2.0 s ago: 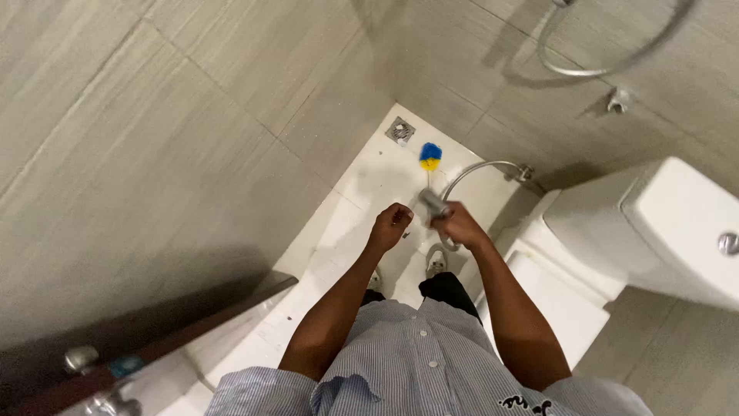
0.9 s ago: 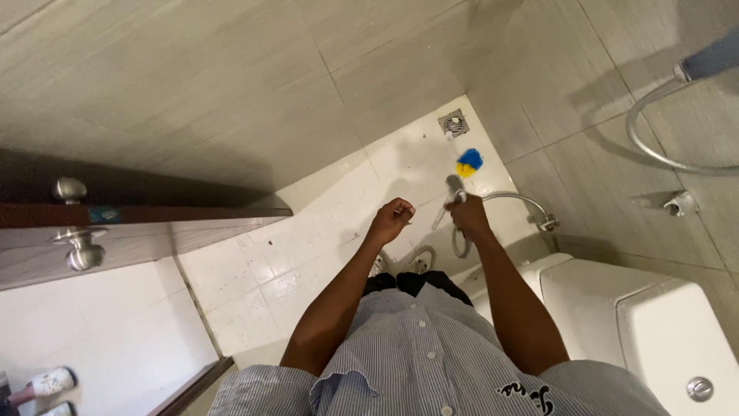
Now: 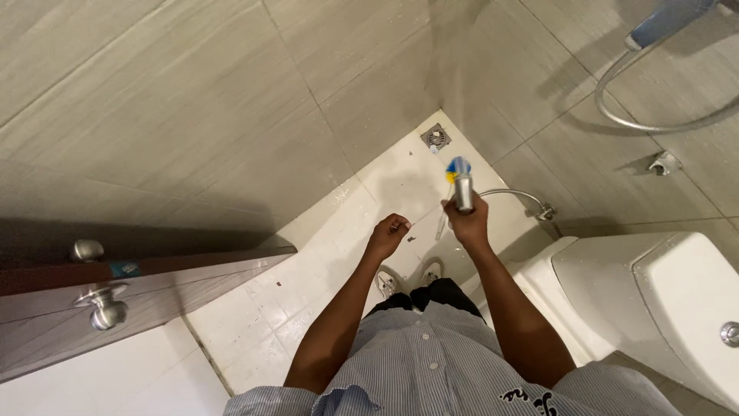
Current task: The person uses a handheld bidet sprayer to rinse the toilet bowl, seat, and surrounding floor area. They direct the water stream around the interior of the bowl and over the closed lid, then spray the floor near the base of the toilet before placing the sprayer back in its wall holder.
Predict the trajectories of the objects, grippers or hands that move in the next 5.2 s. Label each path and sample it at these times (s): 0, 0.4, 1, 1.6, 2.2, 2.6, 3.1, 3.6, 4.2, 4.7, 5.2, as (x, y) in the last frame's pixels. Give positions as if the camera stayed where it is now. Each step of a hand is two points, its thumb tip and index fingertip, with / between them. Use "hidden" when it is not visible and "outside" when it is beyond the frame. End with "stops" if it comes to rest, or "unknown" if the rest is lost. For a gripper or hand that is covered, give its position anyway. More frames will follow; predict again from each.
chrome handheld bidet sprayer with hose: (463, 194) (455, 204) (415, 244) (429, 277) (440, 291) (438, 303) (460, 295) (455, 304) (444, 308) (432, 324) (414, 328)
left hand: (409, 226)/(407, 226) (416, 225)/(414, 225) (393, 251)/(392, 249) (397, 267)/(397, 266) (418, 279)/(417, 278) (422, 284)/(420, 282) (423, 285)/(420, 285) (421, 284)/(418, 284) (418, 288)/(419, 287) (413, 293)/(413, 292) (388, 299)/(384, 298)
right hand: (442, 204)/(451, 204) (439, 210)/(448, 201) (402, 245)/(413, 242) (412, 276)/(421, 271) (422, 293)/(434, 291) (422, 310)/(430, 300) (437, 294)/(448, 291) (433, 302)/(444, 295) (422, 312)/(437, 307) (412, 320)/(425, 322) (395, 321)/(408, 310)

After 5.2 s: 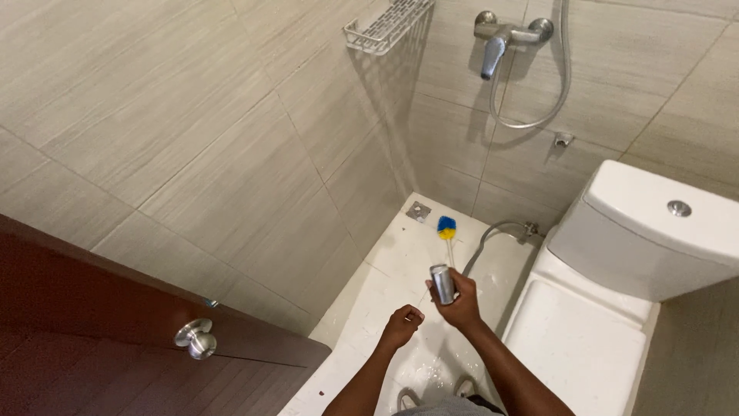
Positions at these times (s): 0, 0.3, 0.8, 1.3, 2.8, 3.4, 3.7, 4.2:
chrome handheld bidet sprayer with hose: (442, 285) (434, 300) (474, 289) (487, 265) (471, 296) (478, 282) (482, 279) (485, 278)
left hand: (423, 315)/(420, 319) (419, 326)/(417, 328) (456, 312)/(453, 310) (479, 296)/(477, 265) (464, 336)/(463, 320) (465, 330)/(465, 313) (466, 326)/(466, 309) (472, 323)/(471, 305)
right hand: (426, 285)/(431, 273) (421, 298)/(426, 287) (455, 288)/(463, 288) (468, 266)/(473, 266) (452, 300)/(460, 300) (458, 289)/(465, 290) (462, 284)/(469, 285) (467, 284)/(475, 286)

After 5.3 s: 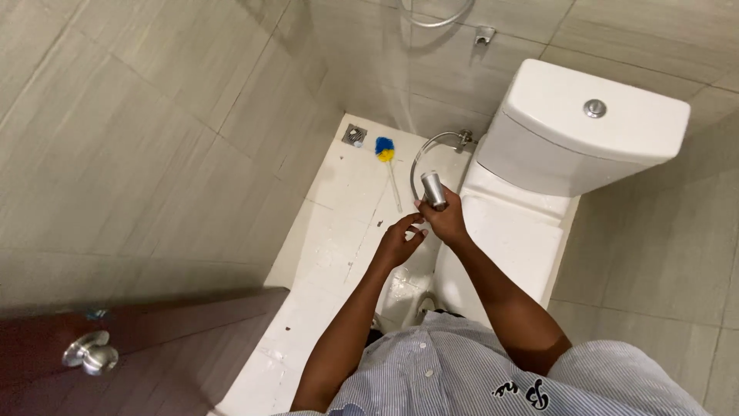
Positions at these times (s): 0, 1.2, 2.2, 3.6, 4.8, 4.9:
chrome handheld bidet sprayer with hose: (433, 191) (421, 210) (432, 234) (441, 215) (468, 239) (466, 244)
left hand: (426, 232)/(422, 216) (387, 239)/(392, 223) (391, 256)/(396, 240) (418, 230)/(423, 214) (433, 234)/(452, 228) (431, 234)/(446, 231)
right hand: (417, 203)/(424, 202) (398, 208)/(405, 212) (410, 235)/(416, 238) (418, 218)/(424, 216) (455, 223)/(459, 223) (455, 227)/(459, 226)

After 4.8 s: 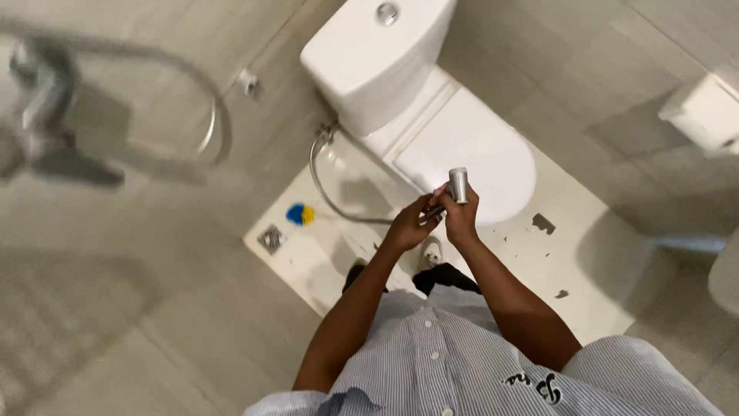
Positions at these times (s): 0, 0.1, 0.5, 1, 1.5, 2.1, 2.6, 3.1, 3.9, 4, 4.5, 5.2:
chrome handheld bidet sprayer with hose: (458, 187) (462, 190) (437, 220) (482, 292) (479, 298) (461, 274) (459, 273) (455, 274) (444, 275) stops
left hand: (438, 218)/(437, 196) (435, 219)/(435, 201) (409, 248)/(409, 240) (433, 297)/(433, 286) (421, 286)/(434, 276) (430, 260)/(441, 257) (429, 256)/(441, 253) (429, 260)/(441, 257) (429, 262)/(435, 261) stops
right hand: (439, 194)/(441, 190) (444, 196)/(445, 192) (413, 225)/(423, 209) (469, 276)/(472, 282) (464, 280)/(466, 289) (453, 256)/(452, 264) (449, 255)/(451, 261) (441, 263)/(443, 264) (433, 261)/(437, 266) stops

